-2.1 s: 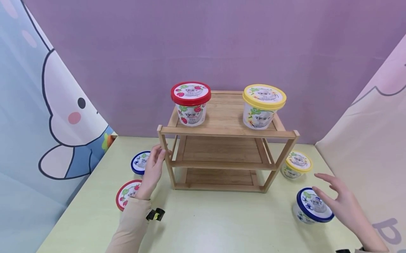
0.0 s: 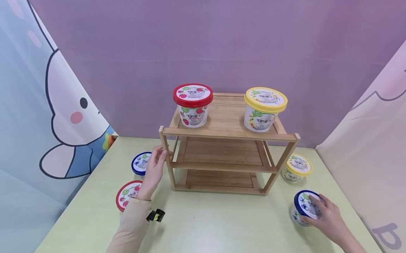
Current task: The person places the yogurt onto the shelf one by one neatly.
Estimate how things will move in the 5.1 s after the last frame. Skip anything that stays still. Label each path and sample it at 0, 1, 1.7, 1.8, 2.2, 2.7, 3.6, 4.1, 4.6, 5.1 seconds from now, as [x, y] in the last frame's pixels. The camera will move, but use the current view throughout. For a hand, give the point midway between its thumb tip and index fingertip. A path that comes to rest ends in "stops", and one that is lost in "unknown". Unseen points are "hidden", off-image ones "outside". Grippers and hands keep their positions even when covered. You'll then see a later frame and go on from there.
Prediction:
blue-lidded yogurt cup: [308, 208] [308, 208] [308, 207] [307, 207] [305, 203] [298, 196] [273, 187] [258, 182] [236, 175] [218, 168]
right hand: [305, 209] [310, 208] [310, 207] [309, 206] [307, 202] [298, 195] [272, 186] [256, 182] [235, 175] [216, 165]

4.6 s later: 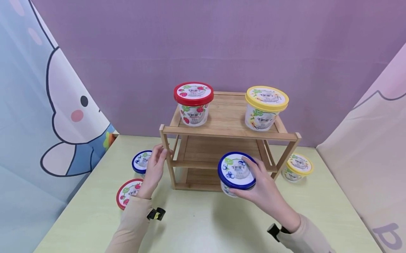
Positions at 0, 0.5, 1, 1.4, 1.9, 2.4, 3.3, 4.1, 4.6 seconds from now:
blue-lidded yogurt cup: [237, 174] [218, 167] [207, 159] [199, 155] [196, 151] [195, 148] stops
right hand: [235, 174] [217, 164] [205, 156] [198, 150] [194, 143] [192, 137] stops

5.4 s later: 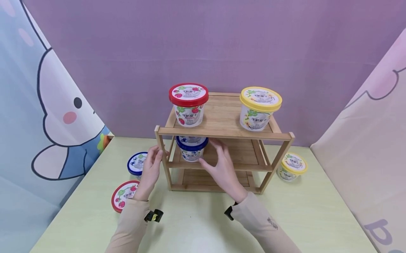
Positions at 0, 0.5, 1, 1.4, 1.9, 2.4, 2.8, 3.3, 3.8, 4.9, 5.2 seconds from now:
right hand: [204, 150] [216, 159] [238, 165] [257, 170] [279, 173] [288, 170] [290, 166] [292, 164] [290, 162] [291, 165] [291, 166]

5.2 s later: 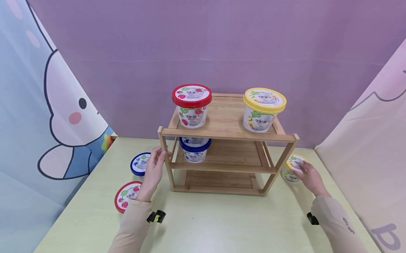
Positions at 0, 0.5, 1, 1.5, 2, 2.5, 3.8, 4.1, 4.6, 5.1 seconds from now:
yellow-lidded yogurt cup: [295, 169] [295, 169] [295, 169] [294, 169] [294, 169] [295, 169] [301, 161] [303, 162] [310, 168] [312, 173]
right hand: [295, 167] [296, 165] [297, 164] [295, 164] [295, 164] [297, 163] [301, 156] [303, 157] [311, 163] [312, 169]

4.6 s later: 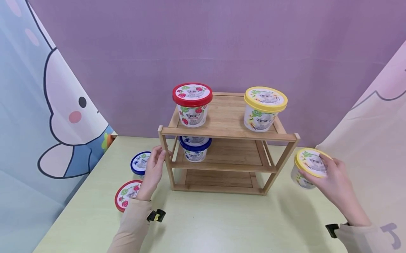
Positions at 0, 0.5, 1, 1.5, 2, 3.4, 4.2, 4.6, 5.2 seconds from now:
yellow-lidded yogurt cup: [311, 168] [312, 173] [303, 176] [283, 172] [265, 164] [250, 152] stops
right hand: [312, 163] [313, 169] [301, 171] [281, 169] [264, 159] [248, 140] stops

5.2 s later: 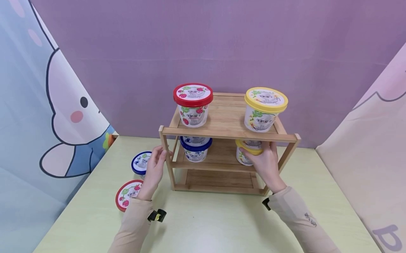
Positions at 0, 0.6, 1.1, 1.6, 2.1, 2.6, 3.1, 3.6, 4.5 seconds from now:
right hand: [249, 139] [249, 139] [252, 144] [258, 153] [272, 159] [295, 159] [298, 155] [294, 154] [290, 152]

